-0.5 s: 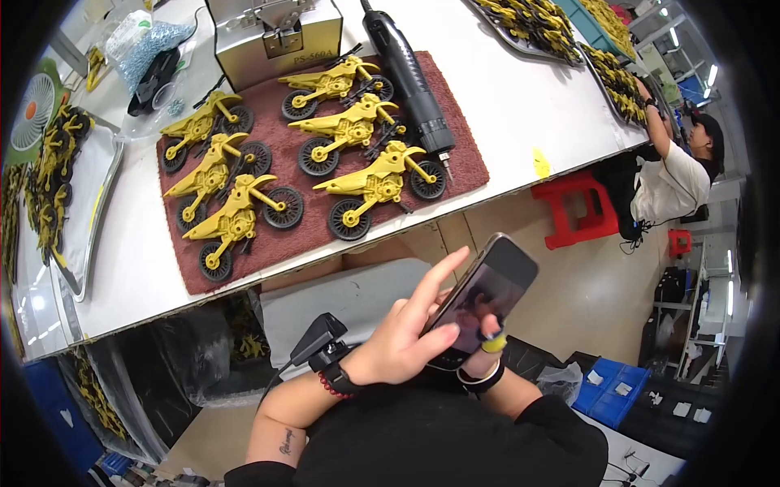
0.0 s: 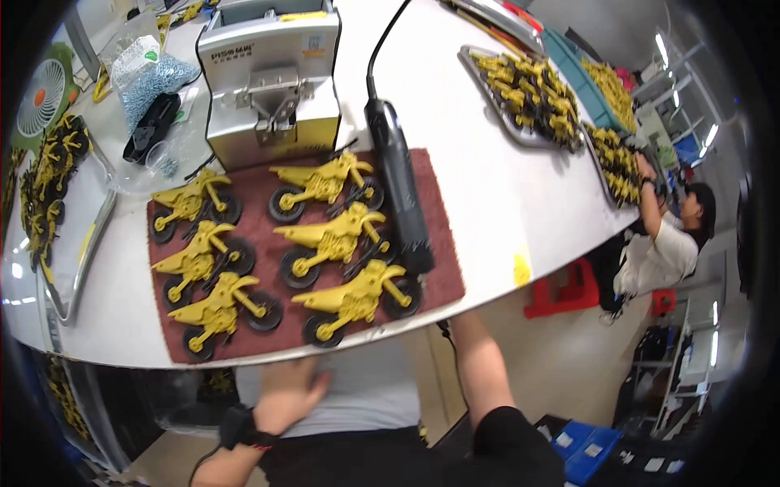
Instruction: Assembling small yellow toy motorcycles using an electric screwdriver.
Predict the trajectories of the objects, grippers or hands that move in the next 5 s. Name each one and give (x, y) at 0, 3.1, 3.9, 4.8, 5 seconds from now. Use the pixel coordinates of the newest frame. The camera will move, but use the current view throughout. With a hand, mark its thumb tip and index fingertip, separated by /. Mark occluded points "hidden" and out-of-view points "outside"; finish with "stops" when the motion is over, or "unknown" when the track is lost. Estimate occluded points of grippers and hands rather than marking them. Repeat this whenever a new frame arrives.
black electric screwdriver: (399, 185) (415, 181) (506, 86) (155, 101) (155, 363)
right hand: (467, 273)/(464, 270) (396, 158)/(414, 142) (563, 51)/(551, 10) outside (128, 485)/(85, 402)

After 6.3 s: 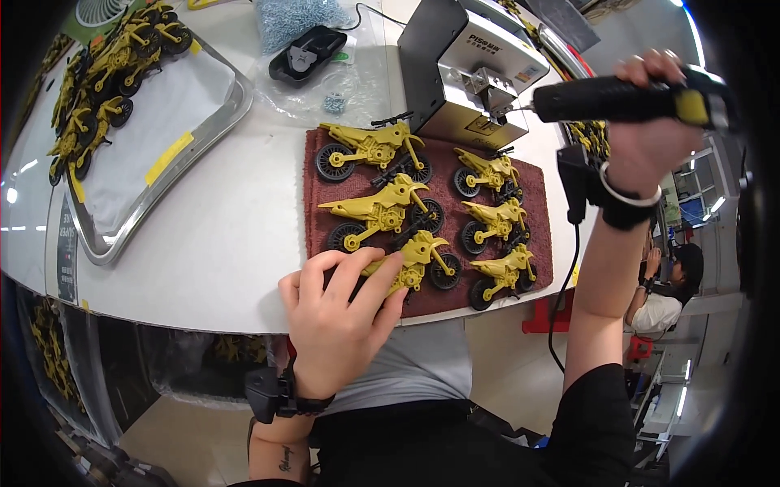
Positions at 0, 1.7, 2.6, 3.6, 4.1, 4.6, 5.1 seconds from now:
black electric screwdriver: (631, 100) (617, 188) (601, 258) (586, 280) (648, 143) (602, 91) (530, 344)
left hand: (390, 294)/(395, 263) (386, 296)/(392, 263) (387, 293)/(390, 262) (389, 294)/(402, 261) (393, 305)/(417, 269) (451, 322)/(451, 263) (439, 293)/(446, 255)
right hand: (700, 105)/(669, 71) (695, 203)/(683, 163) (667, 273)/(667, 230) (607, 336)/(624, 266) (724, 165)/(708, 121) (648, 71)/(623, 48) (572, 435)/(610, 368)

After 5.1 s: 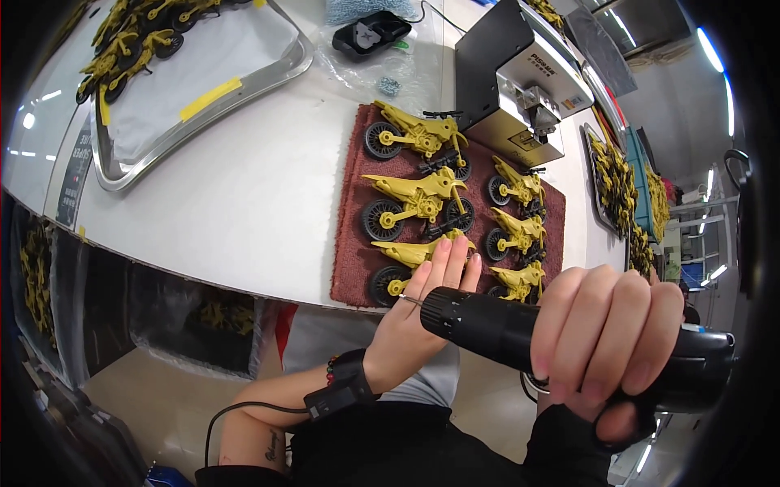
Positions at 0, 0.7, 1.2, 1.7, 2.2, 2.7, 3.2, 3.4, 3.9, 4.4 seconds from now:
black electric screwdriver: (573, 342) (575, 338) (650, 130) (646, 216) (648, 116) (633, 164) (593, 241) (593, 241) (587, 239) (667, 229)
left hand: (458, 295)/(474, 258) (464, 297)/(478, 259) (451, 294)/(474, 260) (454, 294)/(478, 261) (451, 296)/(475, 262) (451, 296)/(474, 261) (460, 308)/(462, 276) (462, 309)/(463, 277) (456, 313)/(467, 281) (459, 296)/(484, 259)
right hand: (600, 434)/(641, 369) (598, 417)/(642, 359) (687, 115)/(677, 104) (727, 225)/(720, 183) (675, 87)/(666, 72) (697, 147)/(680, 103) (641, 303)/(644, 198) (617, 306)/(621, 178) (570, 305)/(592, 205) unknown

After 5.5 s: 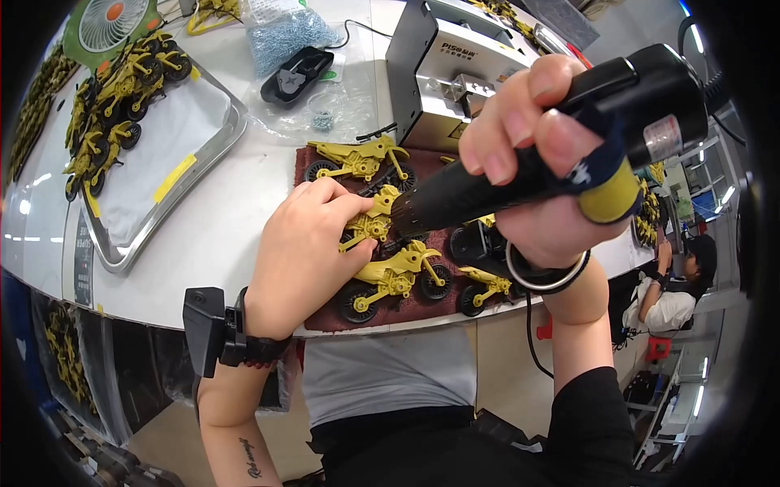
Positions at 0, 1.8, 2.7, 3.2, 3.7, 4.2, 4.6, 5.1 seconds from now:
black electric screwdriver: (555, 146) (595, 66) (579, 69) (571, 57) (558, 114) (505, 114) (489, 113) (607, 90)
right hand: (557, 132)/(538, 81) (631, 33)/(612, 14) (598, 26)/(585, 9) (582, 17)/(571, 3) (625, 72)/(589, 30) (524, 87)/(496, 54) (468, 102)/(449, 64) (668, 64)/(643, 36)

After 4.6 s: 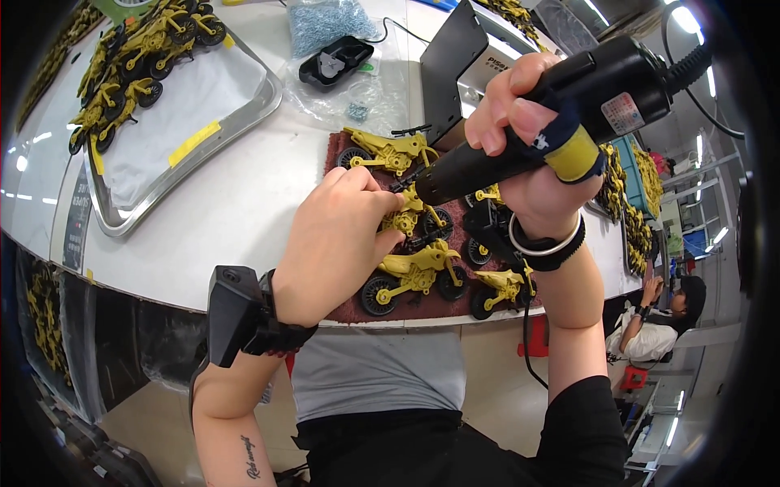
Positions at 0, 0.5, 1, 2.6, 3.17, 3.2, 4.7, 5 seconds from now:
black electric screwdriver: (545, 128) (629, 124) (598, 114) (572, 187) (645, 121) (633, 110) (545, 221) (634, 110)
right hand: (532, 115)/(514, 79) (685, 110)/(667, 83) (636, 84)/(615, 66) (579, 191)/(578, 155) (696, 118)/(674, 82) (682, 103)/(660, 72) (632, 234)/(623, 178) (694, 107)/(670, 73)

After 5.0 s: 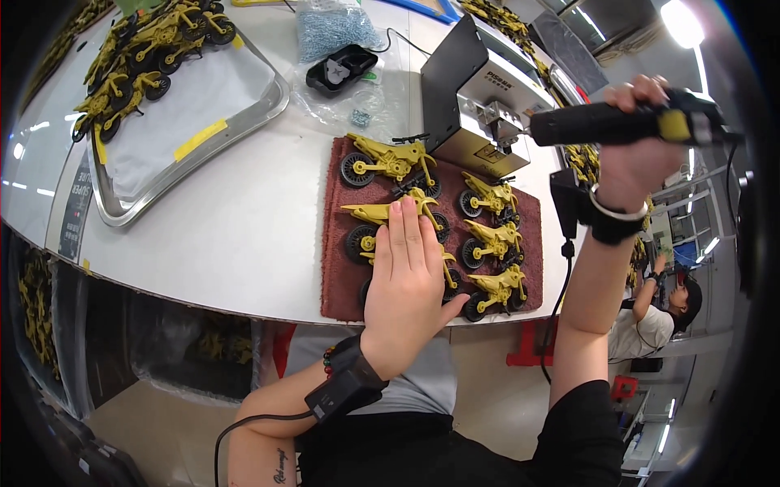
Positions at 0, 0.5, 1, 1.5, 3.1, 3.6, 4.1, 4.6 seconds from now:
black electric screwdriver: (625, 123) (591, 125) (504, 134) (509, 145) (525, 107) (543, 148) (607, 131) (599, 113)
right hand: (683, 120)/(661, 88) (630, 93)/(614, 79) (508, 108)/(497, 90) (533, 136)/(519, 93) (495, 90)/(498, 78) (555, 144)/(559, 99) (663, 115)/(652, 80) (624, 85)/(610, 74)

